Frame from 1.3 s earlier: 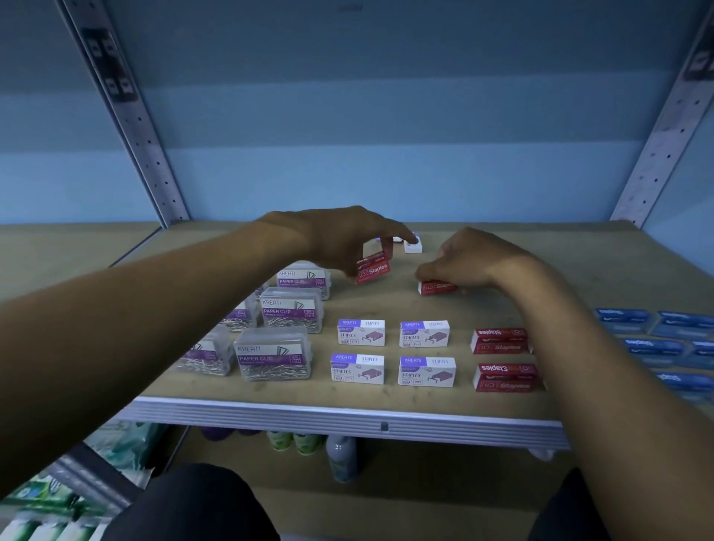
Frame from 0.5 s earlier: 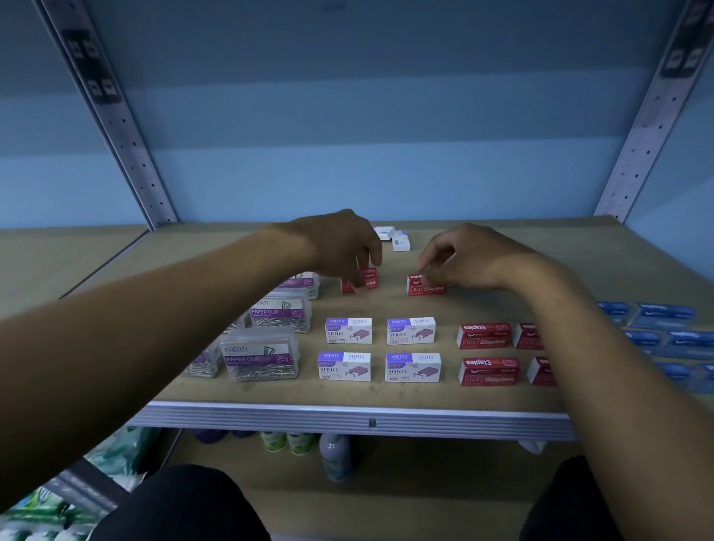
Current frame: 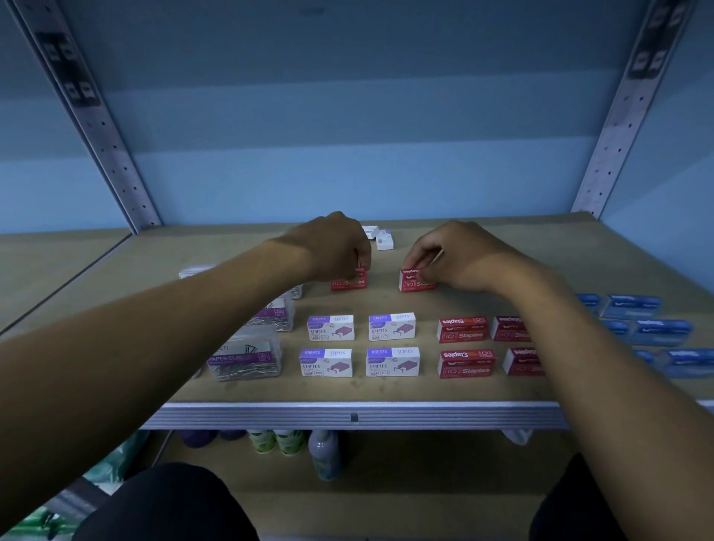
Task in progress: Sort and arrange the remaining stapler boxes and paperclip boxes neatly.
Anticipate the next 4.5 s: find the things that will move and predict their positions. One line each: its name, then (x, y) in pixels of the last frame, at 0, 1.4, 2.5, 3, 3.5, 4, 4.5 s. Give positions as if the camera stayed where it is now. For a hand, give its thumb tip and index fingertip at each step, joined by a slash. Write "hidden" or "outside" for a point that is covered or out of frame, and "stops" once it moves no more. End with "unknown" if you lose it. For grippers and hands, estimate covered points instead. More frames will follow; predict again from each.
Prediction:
red staples box: (349, 280) (450, 304) stops
red staples box: (417, 280) (509, 304) stops
white and purple staples box: (369, 232) (369, 232) (369, 232) (361, 234) (366, 237) (363, 246) (350, 266)
white and purple staples box: (384, 240) (384, 240) (384, 240) (381, 240) (381, 243) (396, 247) (398, 262)
left hand: (352, 264)/(369, 268) (463, 286)/(460, 278) (361, 252)/(360, 222) (360, 245)/(360, 227) (367, 243)/(367, 229) (358, 244)/(363, 237) (349, 261)/(356, 255)
right hand: (422, 271)/(403, 270) (498, 284)/(486, 279) (384, 256)/(382, 216) (382, 247)/(381, 230) (384, 253)/(387, 239) (408, 257)/(382, 241) (414, 264)/(378, 260)

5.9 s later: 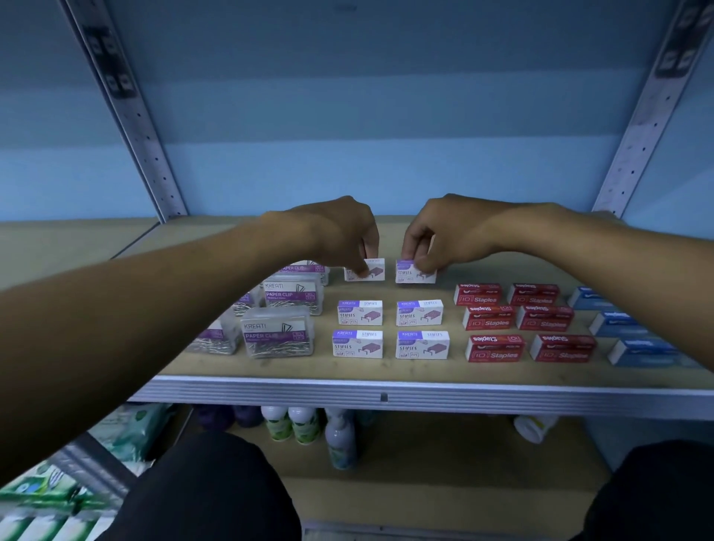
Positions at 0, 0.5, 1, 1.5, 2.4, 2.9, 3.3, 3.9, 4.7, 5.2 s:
white and purple staples box: (367, 270) (370, 285) (367, 289) stops
white and purple staples box: (415, 271) (419, 282) (418, 289) stops
blue staples box: (616, 325) (616, 325) (616, 325) (616, 325) hidden hidden hidden (623, 317) (627, 321) (635, 335)
blue staples box: hidden hidden hidden hidden (694, 322) (694, 322) (694, 322) (678, 323) (683, 324) (686, 339)
blue staples box: hidden hidden hidden outside outside (708, 355) stops
left hand: (370, 268)/(373, 256) (373, 286)/(376, 272) (371, 287)/(375, 275) (499, 279)/(508, 266) (676, 349)/(678, 329) (661, 350)/(671, 337) (666, 353)/(671, 343) (657, 313)/(659, 294) (649, 318)/(654, 302) (651, 325)/(659, 320)
right hand: (416, 266)/(405, 265) (422, 277)/(410, 273) (418, 274)/(407, 274) (574, 281)/(550, 270) outside/(694, 329) (712, 349)/(683, 327) (713, 351)/(681, 326) (713, 312)/(681, 300) (708, 312)/(681, 302) (705, 324)/(675, 318)

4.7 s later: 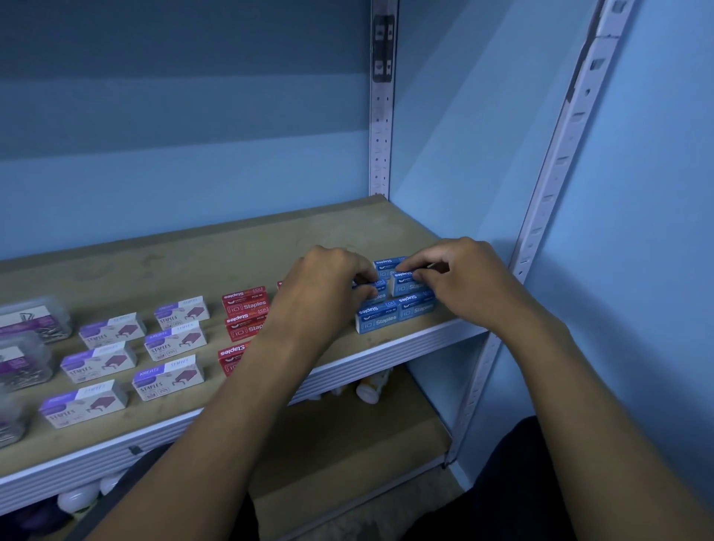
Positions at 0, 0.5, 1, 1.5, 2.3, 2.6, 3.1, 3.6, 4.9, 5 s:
blue staples box: (360, 276) (360, 276) (360, 276) (360, 276) (357, 274) (358, 274) (371, 274) (378, 288) (376, 293) (376, 293)
blue staples box: (389, 265) (389, 265) (389, 265) (389, 265) (388, 268) (389, 268) (400, 270) (406, 285) (416, 284) hidden
blue staples box: (407, 282) (410, 294) stops
left hand: (374, 287)/(377, 272) (375, 293)/(382, 286) (396, 306)/(381, 280) (391, 311)/(384, 287) (362, 270)/(362, 252) (352, 271)/(363, 263) (368, 269)/(377, 259) (373, 284)/(383, 276) (400, 297)/(387, 261) (380, 282)/(373, 252)
right hand: (415, 270)/(398, 267) (412, 281)/(394, 281) (426, 301)/(399, 278) (414, 308)/(395, 287) (391, 265)/(382, 249) (398, 266)/(384, 258) (409, 263)/(395, 257) (413, 277)/(399, 273) (397, 290)/(386, 258) (385, 278)/(375, 250)

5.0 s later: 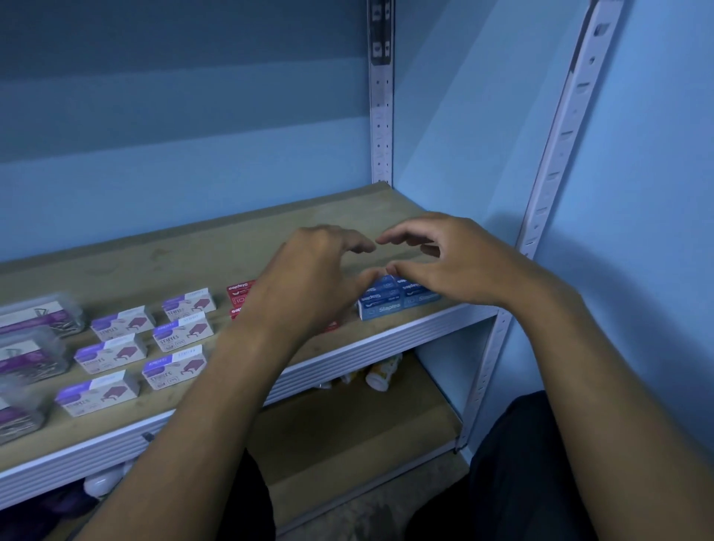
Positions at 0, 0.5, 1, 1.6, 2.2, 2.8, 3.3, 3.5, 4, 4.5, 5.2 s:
red staples box: (240, 293) (240, 293) (240, 293) (240, 293) (240, 293) (240, 293) (240, 293) (240, 293) (240, 293) (240, 293) (257, 293)
red staples box: (249, 315) (249, 315) (256, 310) (253, 312) (258, 328) (262, 325) (270, 322) (270, 322) (272, 322) (260, 328) (260, 328)
red staples box: hidden (304, 300) (303, 299) (305, 299) (309, 310) (313, 310) (310, 311) (309, 310) (307, 311) (315, 311) (315, 311)
red staples box: (239, 346) (239, 346) (239, 346) (239, 346) (239, 346) (256, 346) (266, 342) stops
left hand: (383, 270)/(375, 240) (270, 293)/(273, 277) (259, 307)/(276, 291) (257, 306)/(271, 290) (261, 313)/(279, 305) (272, 340)/(277, 310) (284, 337)/(284, 307) (283, 332)/(285, 304) (287, 336)/(283, 307) (258, 284)/(263, 258) (243, 281)/(271, 274)
right hand: (388, 266)/(378, 237) (311, 279)/(296, 270) (305, 289)/(286, 283) (304, 288)/(287, 282) (309, 298)/(288, 298) (309, 328)/(292, 306) (308, 329)/(286, 308) (309, 328)/(286, 310) (306, 331)/(286, 310) (293, 272)/(273, 253) (304, 272)/(282, 271)

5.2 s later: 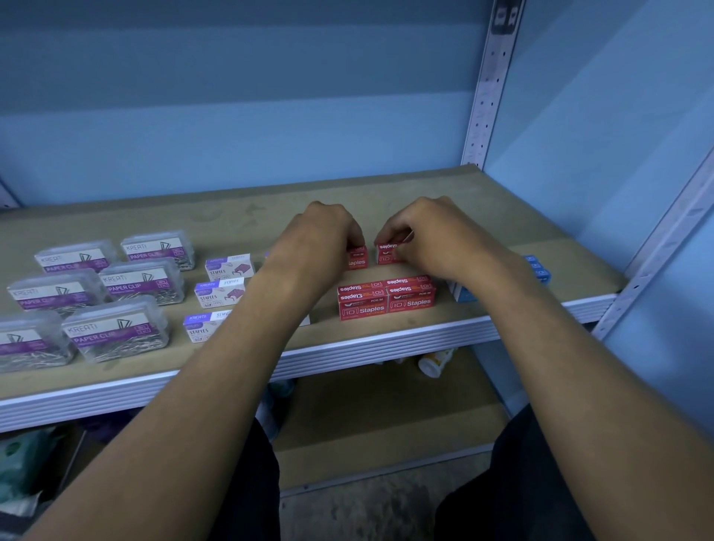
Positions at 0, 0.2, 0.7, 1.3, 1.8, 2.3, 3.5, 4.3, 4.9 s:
red staples box: (357, 258) (362, 257) (367, 271) (374, 277) (371, 279) (369, 281) hidden hidden hidden
red staples box: (389, 253) (391, 254) (393, 268) (399, 275) (403, 277) (401, 277) hidden hidden hidden
red staples box: (412, 300) (412, 300) (412, 300) (412, 300) (400, 299) (397, 302) stops
left hand: (340, 245)/(365, 243) (343, 245)/(368, 240) (358, 263)/(379, 254) (361, 266)/(381, 261) (383, 278)/(379, 247) (377, 303)/(381, 269) (209, 271)/(228, 257) (213, 279)/(242, 268) (215, 290)/(238, 279)
right hand: (398, 245)/(376, 240) (399, 245)/(378, 241) (400, 259)/(380, 259) (401, 263)/(380, 267) (390, 309)/(374, 263) (395, 311)/(377, 276) (280, 271)/(265, 258) (285, 281)/(267, 277) (285, 285)/(264, 287)

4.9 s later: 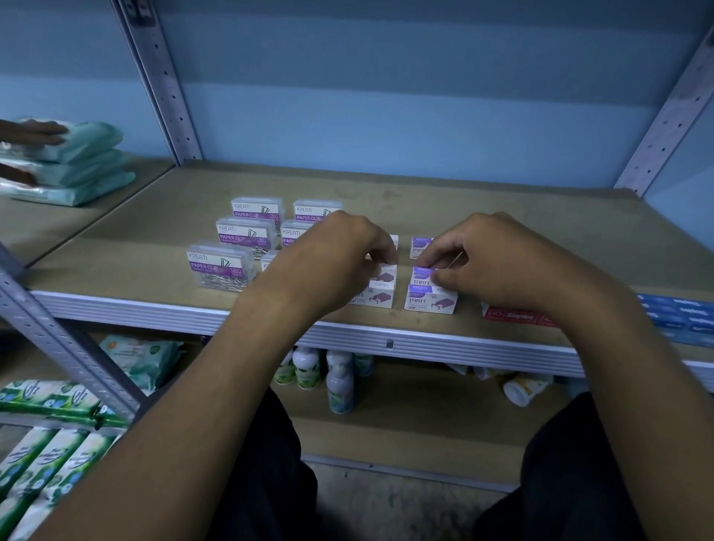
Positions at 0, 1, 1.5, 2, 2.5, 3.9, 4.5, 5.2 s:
white and purple staples box: (392, 242) (392, 242) (392, 242) (392, 242) (392, 242) (398, 255) (396, 273) (394, 275)
white and purple staples box: (422, 247) (422, 247) (422, 247) (422, 247) (422, 247) (423, 255) (419, 273) (427, 276)
white and purple staples box: (382, 276) (384, 280) (393, 282) stops
white and purple staples box: (374, 296) (381, 297) (384, 298) (383, 297) (383, 298) (383, 298) (383, 298) (393, 299)
left hand: (376, 261)/(396, 256) (384, 297)/(397, 268) (397, 300)/(404, 275) (399, 303)/(402, 274) (406, 248)/(409, 223) (386, 241)/(406, 236) (386, 262)/(404, 265) (388, 303)/(398, 271)
right hand: (436, 272)/(416, 269) (422, 309)/(413, 278) (419, 304)/(409, 284) (420, 304)/(408, 280) (430, 244)/(421, 224) (432, 246)/(413, 244) (438, 264)/(409, 271) (425, 312)/(409, 275)

